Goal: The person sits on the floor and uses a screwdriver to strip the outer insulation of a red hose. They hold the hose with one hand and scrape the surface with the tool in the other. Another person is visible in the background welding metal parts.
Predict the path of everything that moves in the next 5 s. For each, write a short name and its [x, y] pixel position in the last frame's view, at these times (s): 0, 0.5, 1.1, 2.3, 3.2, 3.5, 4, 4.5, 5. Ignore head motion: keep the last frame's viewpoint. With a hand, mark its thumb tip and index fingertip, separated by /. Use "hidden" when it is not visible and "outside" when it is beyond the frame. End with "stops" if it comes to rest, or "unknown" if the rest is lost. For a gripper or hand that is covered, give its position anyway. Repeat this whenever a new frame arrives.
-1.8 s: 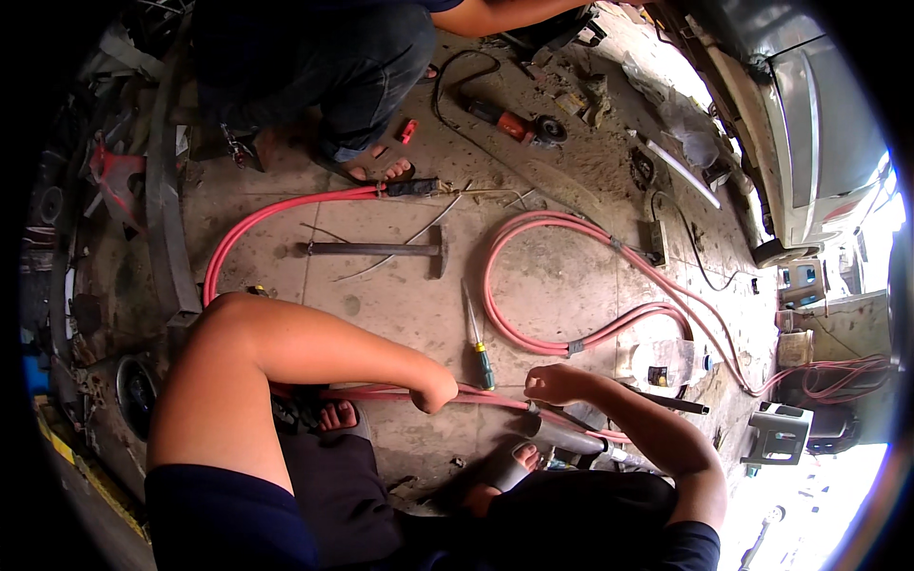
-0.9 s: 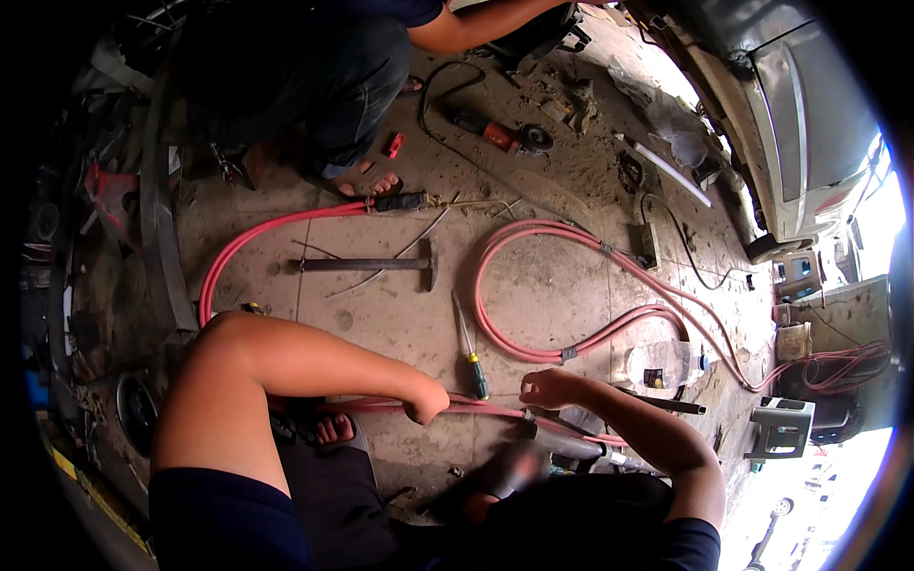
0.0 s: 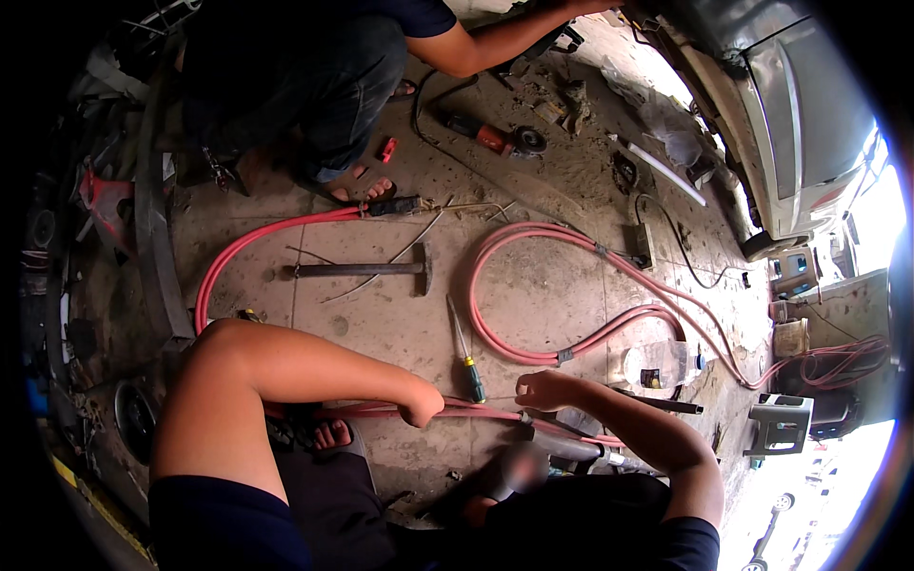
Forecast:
left hand: [412, 417]/[412, 415] [413, 419]/[412, 415] [439, 411]/[437, 409] [432, 416]/[431, 413] stops
right hand: [517, 402]/[521, 396] [518, 403]/[522, 397] [533, 419]/[540, 399] [543, 485]/[543, 449] [540, 493]/[548, 457] stops

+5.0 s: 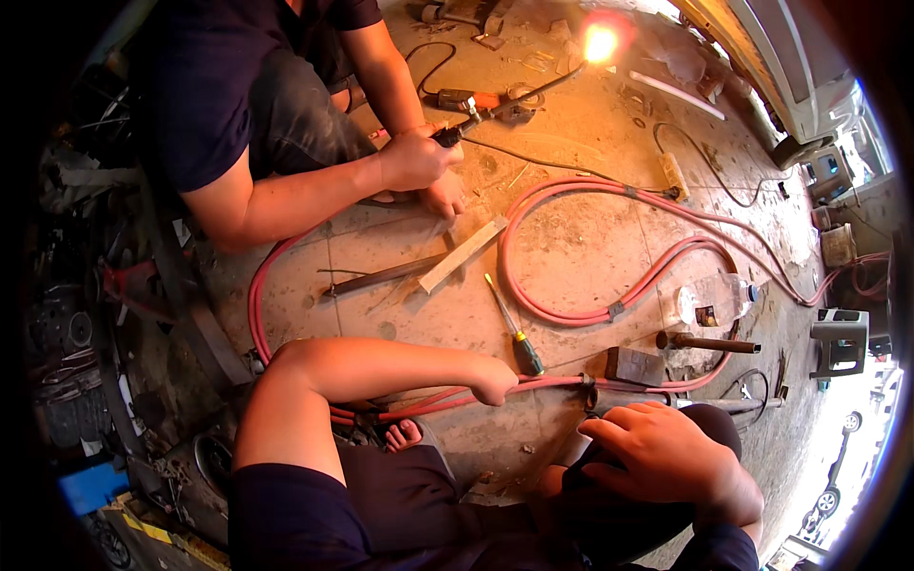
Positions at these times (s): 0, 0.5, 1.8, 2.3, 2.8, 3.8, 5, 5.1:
left hand: [493, 399]/[491, 394] [497, 394]/[493, 392] [506, 391]/[506, 388] [525, 397]/[519, 393] [514, 396]/[512, 393] [511, 395]/[508, 391] [511, 386]/[505, 383] [509, 387]/[502, 386]

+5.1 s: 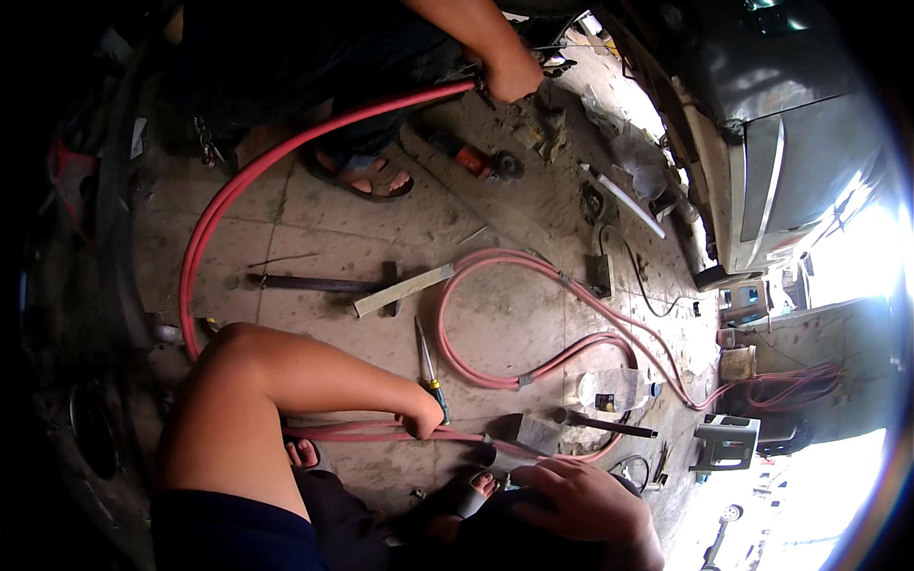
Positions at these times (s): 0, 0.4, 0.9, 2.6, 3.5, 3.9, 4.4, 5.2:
screwdriver with green and yellow handle: [431, 373] [431, 373] [431, 373] [442, 366] [441, 327] [454, 328] [444, 341] [485, 333]
left hand: [413, 430]/[405, 427] [406, 425]/[403, 422] [449, 370]/[450, 408] [440, 399]/[434, 407] [423, 397]/[417, 404] [421, 399]/[415, 405] [419, 400]/[413, 407] [515, 393]/[499, 399]
right hand: [524, 510]/[522, 476] [520, 515]/[520, 481] [480, 394]/[477, 379] [455, 407]/[455, 379] [454, 357]/[459, 354] [460, 360]/[469, 357] [454, 367]/[462, 360] [487, 376]/[491, 366]

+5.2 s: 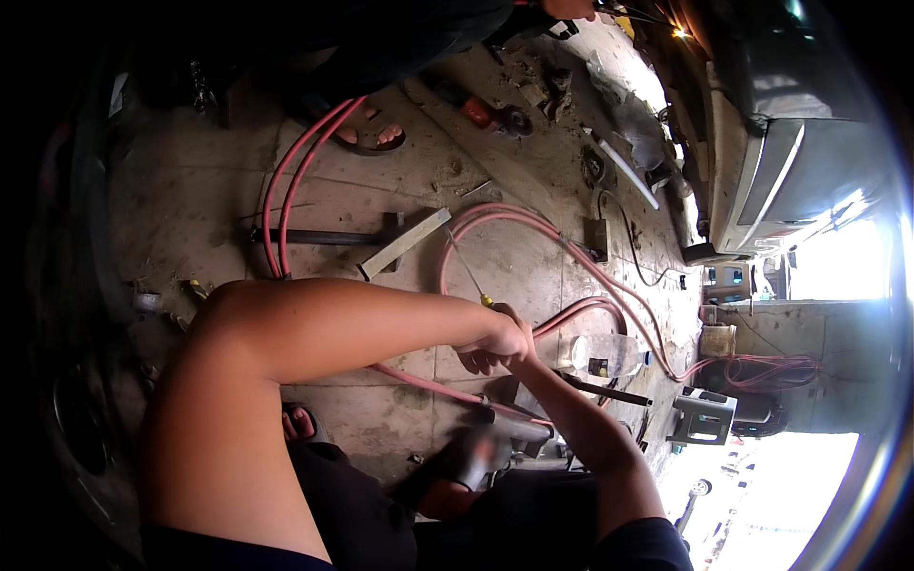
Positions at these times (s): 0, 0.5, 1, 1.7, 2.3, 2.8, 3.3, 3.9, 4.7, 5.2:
screwdriver with green and yellow handle: [480, 290] [464, 289] [453, 285] [444, 292] [446, 281] [415, 296] [410, 309] [415, 314] [427, 297] [437, 280]
left hand: [518, 355]/[502, 361] [459, 392]/[440, 395] [435, 398]/[415, 393] [436, 396]/[417, 392] [450, 338]/[434, 336] [423, 295]/[418, 305] [402, 290]/[402, 304] [405, 301]/[401, 312] [411, 281]/[410, 291] [384, 238]/[370, 227]
right hand: [481, 334]/[485, 324] [467, 314]/[475, 310] [458, 307]/[464, 303] [450, 316]/[457, 310] [446, 304]/[453, 304] [424, 324]/[432, 316] [417, 334]/[426, 331] [424, 338]/[432, 330] [431, 322]/[439, 316] [439, 302]/[448, 303]

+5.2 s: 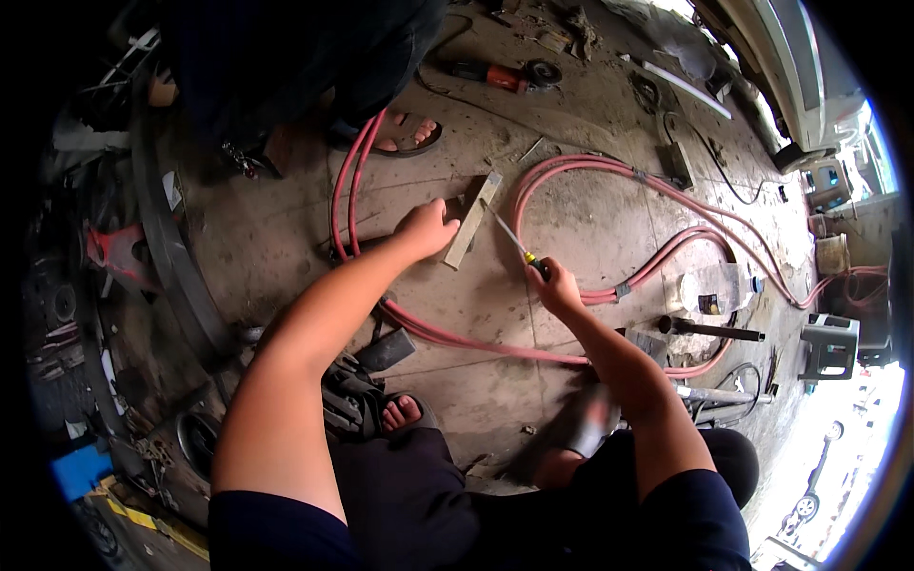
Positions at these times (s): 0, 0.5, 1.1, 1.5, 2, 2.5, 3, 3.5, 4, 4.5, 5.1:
screwdriver with green and yellow handle: [521, 248] [522, 240] [528, 238] [501, 256] [559, 243] [630, 264] [632, 255] stops
left hand: [456, 223]/[441, 216] [448, 223]/[429, 221] [445, 222]/[431, 224] [446, 218]/[431, 221] [451, 216]/[438, 223] [459, 198]/[446, 206] [456, 185]/[446, 191] [465, 221]/[458, 221] [469, 237]/[466, 228] stops
right hand: [527, 269]/[539, 269] [531, 263]/[546, 262] [533, 263]/[546, 266] [506, 278]/[515, 284] [576, 262]/[587, 268] [644, 269]/[647, 264] [646, 239]/[663, 249] [636, 246]/[653, 251] [640, 248]/[655, 253] stops

